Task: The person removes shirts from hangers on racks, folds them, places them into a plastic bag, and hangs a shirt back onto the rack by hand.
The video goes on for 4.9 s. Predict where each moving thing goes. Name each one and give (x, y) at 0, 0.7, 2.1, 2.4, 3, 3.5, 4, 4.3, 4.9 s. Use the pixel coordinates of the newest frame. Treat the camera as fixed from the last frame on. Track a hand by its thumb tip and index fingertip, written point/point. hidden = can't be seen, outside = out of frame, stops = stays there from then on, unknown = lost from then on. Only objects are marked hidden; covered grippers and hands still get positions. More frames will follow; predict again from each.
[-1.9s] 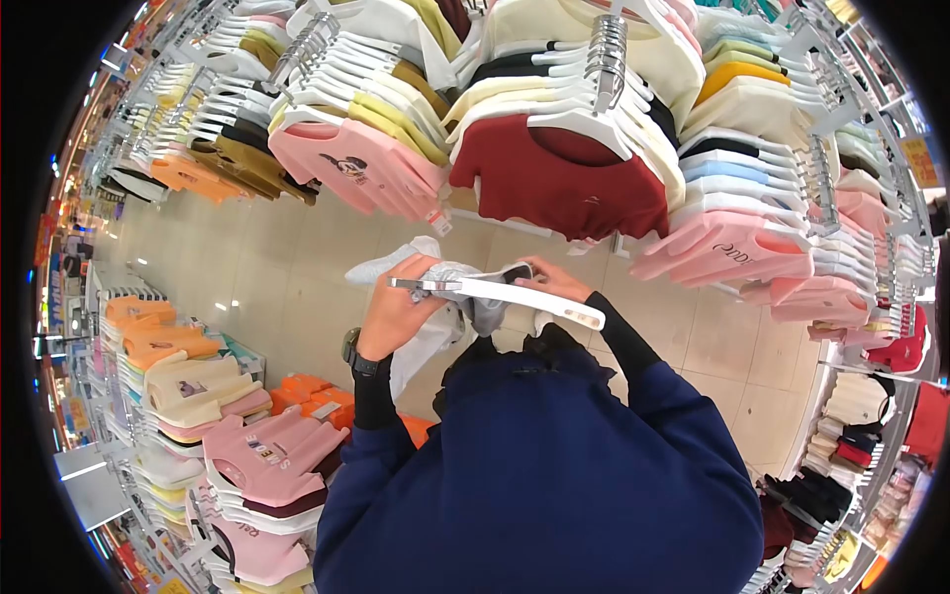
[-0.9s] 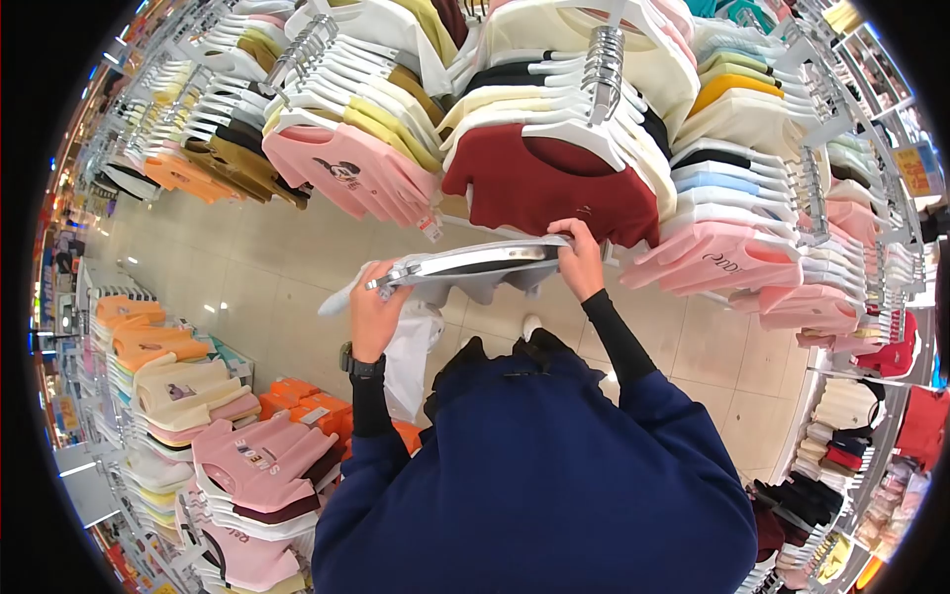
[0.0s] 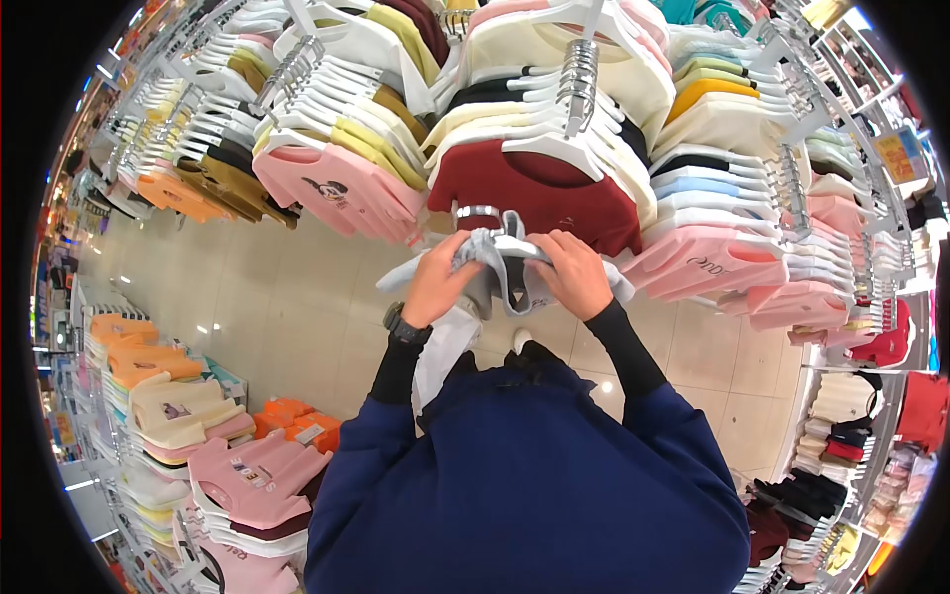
gray T-shirt: (505, 273) (543, 233) (531, 220) (538, 225) (528, 215) (528, 215) (528, 215) hidden hidden
white plastic hanger: (505, 245) (562, 182) (553, 168) (553, 168) (553, 168) (553, 168) (553, 168) hidden hidden
translucent plastic bag: (445, 345) (473, 287) (446, 305) (468, 285) (447, 273) (319, 367) (295, 340) (260, 287) (210, 294)
left hand: (481, 264)/(477, 238) (512, 199)/(496, 183) (399, 231)/(398, 205) (464, 190)/(465, 163) (396, 247)/(385, 217) (275, 336)/(261, 311) (243, 339)/(238, 330) (204, 301)/(212, 296) (172, 308)/(177, 307)
right hand: (531, 265)/(534, 242) (590, 204)/(598, 189) (574, 266)/(583, 253) (596, 250)/(604, 249) (472, 269)/(475, 253) (345, 362)/(335, 353) (298, 339)/(294, 338) (262, 317)/(260, 316) (230, 315)/(231, 317)

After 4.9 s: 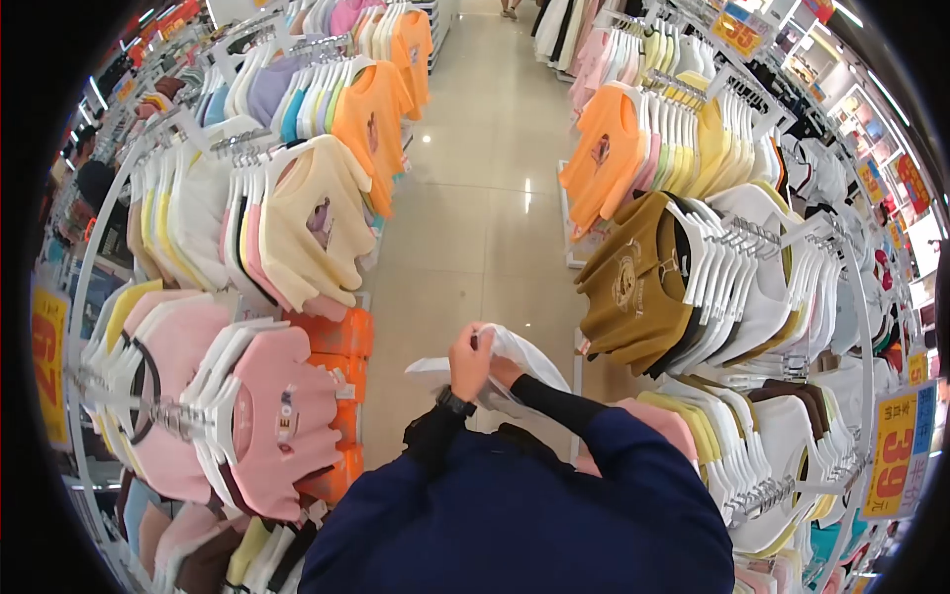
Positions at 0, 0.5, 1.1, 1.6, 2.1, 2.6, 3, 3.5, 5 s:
translucent plastic bag: (512, 368) (460, 268) (487, 135) (479, 48) (488, 14) (525, 18) outside outside (627, 4)
lime green T-shirt with small logo: hidden (530, 194) (519, 114) (522, 50) (522, 13) (536, 6) outside (524, 8) (641, 16)
left hand: (488, 330)/(488, 333) (424, 227)/(432, 222) (506, 98)/(506, 99) (497, 31)/(497, 31) (504, 4)/(500, 1) (532, 6)/(536, 7) outside outside (646, 7)/(646, 10)
right hand: (482, 372)/(477, 365) (550, 197)/(560, 176) (536, 113)/(541, 105) (554, 51)/(549, 50) (544, 0)/(545, 2) (552, 3)/outside (536, 53)/(530, 60) (561, 29)/(558, 30) (652, 29)/(656, 31)

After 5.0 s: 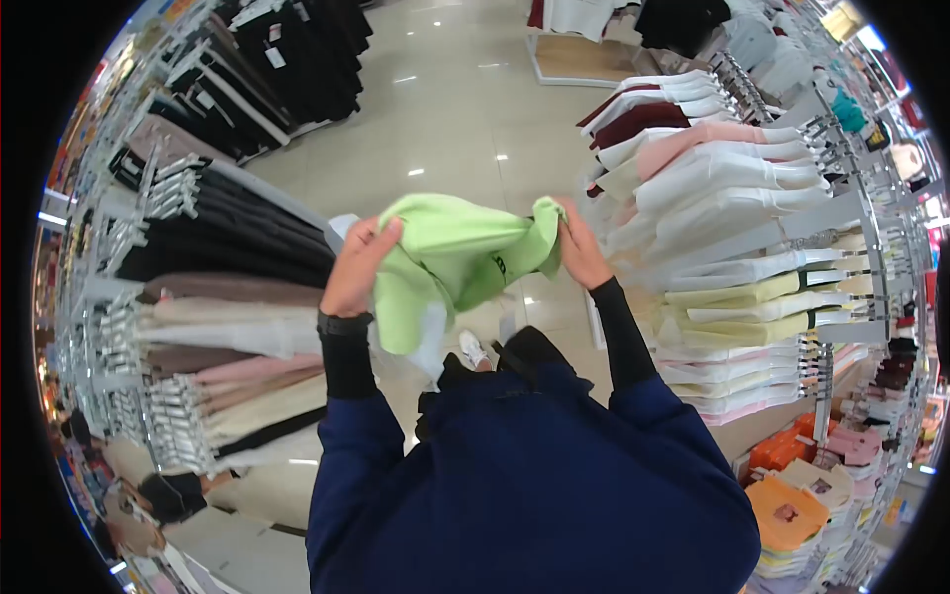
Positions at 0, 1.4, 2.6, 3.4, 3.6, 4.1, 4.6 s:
translucent plastic bag: (423, 339) outside outside (719, 19) (731, 26) (764, 41) (779, 65)
lime green T-shirt with small logo: (460, 255) outside (644, 5) (720, 31) (737, 40) (778, 65) (786, 85)
left hand: (394, 220)/(415, 224) outside outside (724, 32)/(727, 35) (745, 36)/(749, 38) (784, 51)/(787, 54) (796, 76)/(797, 76)
right hand: (558, 217)/(551, 197) (517, 39)/(514, 43) (666, 28)/(660, 29) (729, 33)/(731, 36) (747, 53)/(751, 53) (780, 90)/(781, 90) (786, 103)/(787, 106)

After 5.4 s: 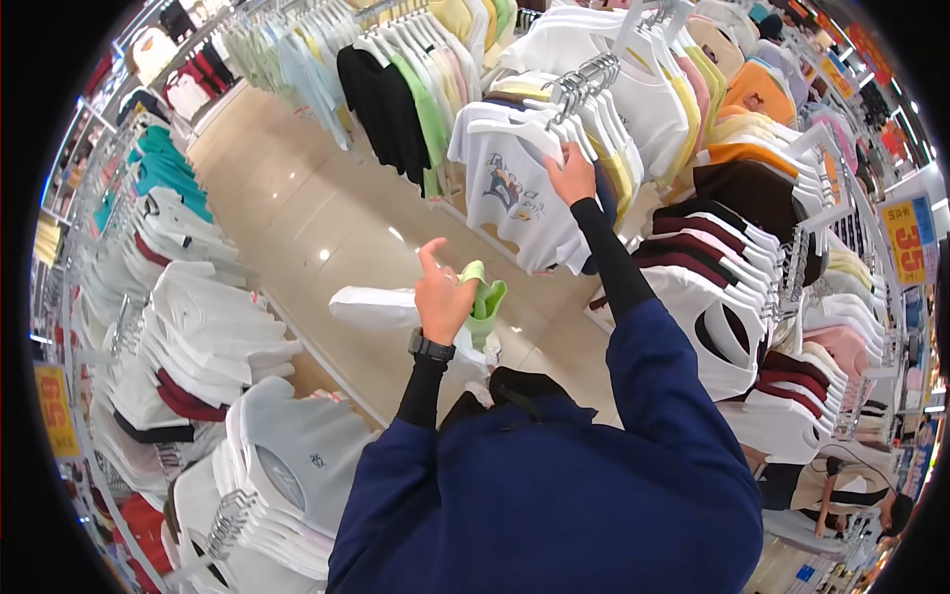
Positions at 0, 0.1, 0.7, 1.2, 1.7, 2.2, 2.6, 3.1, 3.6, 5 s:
translucent plastic bag: (423, 324) (427, 308) (425, 216) (381, 154) (374, 151) (389, 185) (385, 180) (380, 173) (367, 180) (396, 176)
lime green T-shirt with small logo: (482, 300) (481, 281) (457, 200) (426, 172) (427, 172) (463, 190) (457, 187) (440, 202) (433, 191) (474, 192)
white plastic hanger: (527, 134) (528, 129) (549, 199) (457, 183) (465, 182) (479, 177) (471, 171) (460, 177) (444, 155) (505, 153)
left hand: (471, 268)/(447, 246) (470, 251)/(452, 232) (442, 156)/(439, 150) (448, 183)/(453, 172) (435, 178)/(444, 165) (448, 174)/(450, 162) (446, 172)/(451, 156) (414, 159)/(423, 143) (397, 153)/(397, 138) (445, 148)/(441, 137)
right hand: (548, 159)/(562, 147) (546, 152)/(562, 144) (585, 233)/(590, 226) (453, 196)/(466, 182) (457, 193)/(472, 184) (467, 186)/(488, 175) (483, 182)/(483, 183) (471, 191)/(480, 192) (531, 211)/(532, 210) (523, 181)/(537, 174)

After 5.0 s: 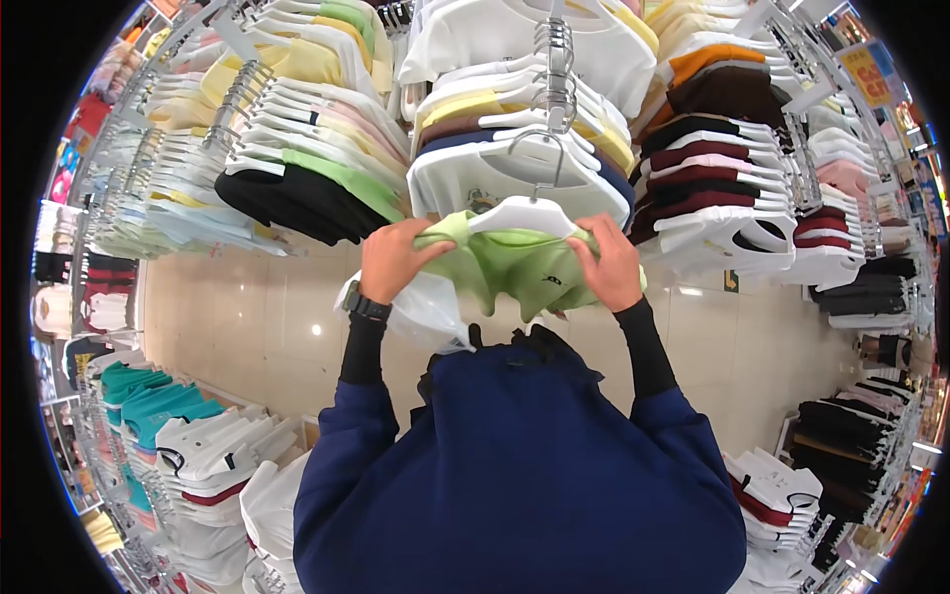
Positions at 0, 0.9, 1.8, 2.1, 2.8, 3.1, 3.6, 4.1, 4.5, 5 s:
translucent plastic bag: (423, 312) (432, 277) (427, 275) (427, 284) (305, 334) (262, 318) (220, 234) (190, 238) (177, 237) (181, 237)
lime green T-shirt with small logo: (512, 270) (523, 227) (530, 223) (510, 213) stops
white plastic hanger: (527, 215) (533, 174) (533, 167) stops
black T-shirt on hanger: (300, 205) (300, 205) (300, 205) (300, 205) (300, 205) (296, 197) (301, 196) (304, 209) (293, 223) (298, 222)
bright green T-shirt on hanger: (349, 181) (349, 181) (349, 181) (349, 181) (349, 181) (349, 181) (302, 158) (263, 178) (253, 195) (242, 181)
left hand: (451, 246)/(432, 231) (444, 209)/(440, 180) (422, 215)/(412, 202) (369, 258)/(362, 229) (266, 319)/(259, 300) (211, 270)/(212, 262) (212, 175)/(201, 167) (211, 192)/(214, 188) (203, 205)/(205, 201) (206, 199)/(207, 193)
right hand: (571, 240)/(580, 224) (591, 208)/(601, 191) (641, 247)/(646, 244) (644, 254)/(646, 253) (311, 304)/(305, 284) (299, 197)/(294, 173) (272, 178)/(270, 150) (259, 174)/(269, 157) (264, 168)/(272, 170) (283, 163)/(287, 150)

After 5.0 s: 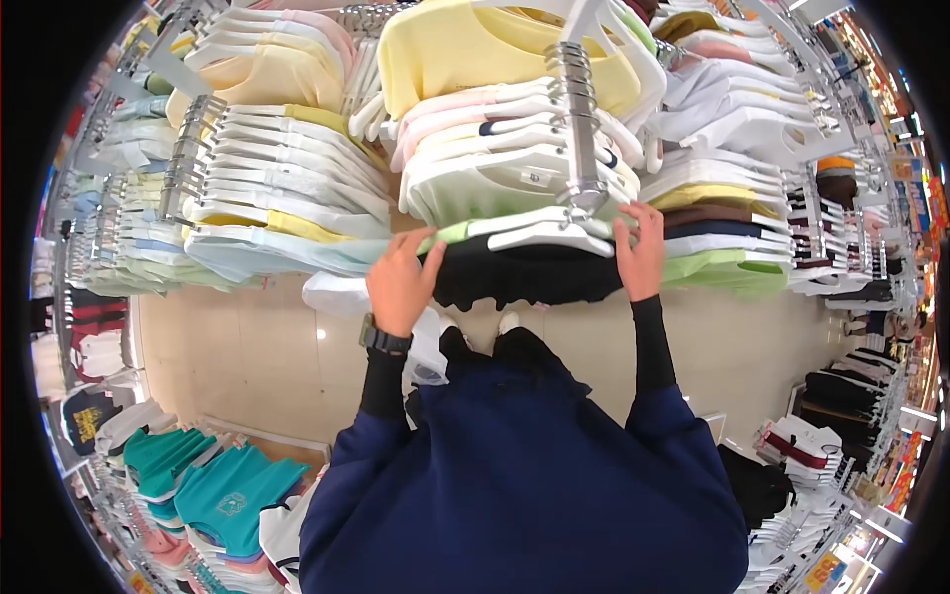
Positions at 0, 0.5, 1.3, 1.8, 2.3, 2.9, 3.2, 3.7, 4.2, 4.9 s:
translucent plastic bag: (378, 312) (442, 307) (469, 310) (526, 305) (536, 307) (545, 312) (547, 317) (552, 318) (553, 321) (553, 328)
black T-shirt on hanger: (527, 270) (530, 242) (532, 249) (538, 248) (534, 249) (540, 256) (539, 258) stops
bright green T-shirt on hanger: (512, 224) (588, 213) (634, 236) (672, 251) (672, 251) (672, 251) (672, 251) (622, 247) stops
pale mint T-shirt on hanger: (497, 190) (497, 190) (497, 190) (497, 190) (536, 180) (586, 177) (570, 195) (603, 212) stops
left hand: (442, 246)/(431, 233) (491, 230)/(478, 210) (509, 226)/(488, 207) (573, 226)/(556, 195) (569, 211)/(558, 193) (570, 217)/(560, 202) (571, 220)/(560, 207) (565, 226)/(559, 216) stops
right hand: (619, 224)/(626, 209) (621, 229)/(631, 218) (627, 207)/(630, 203) (612, 188)/(617, 171) (572, 185)/(576, 168) (636, 178)/(641, 162) (587, 179)/(589, 162) (605, 220)/(605, 211) (597, 202)/(615, 163) (630, 169)/(604, 167)

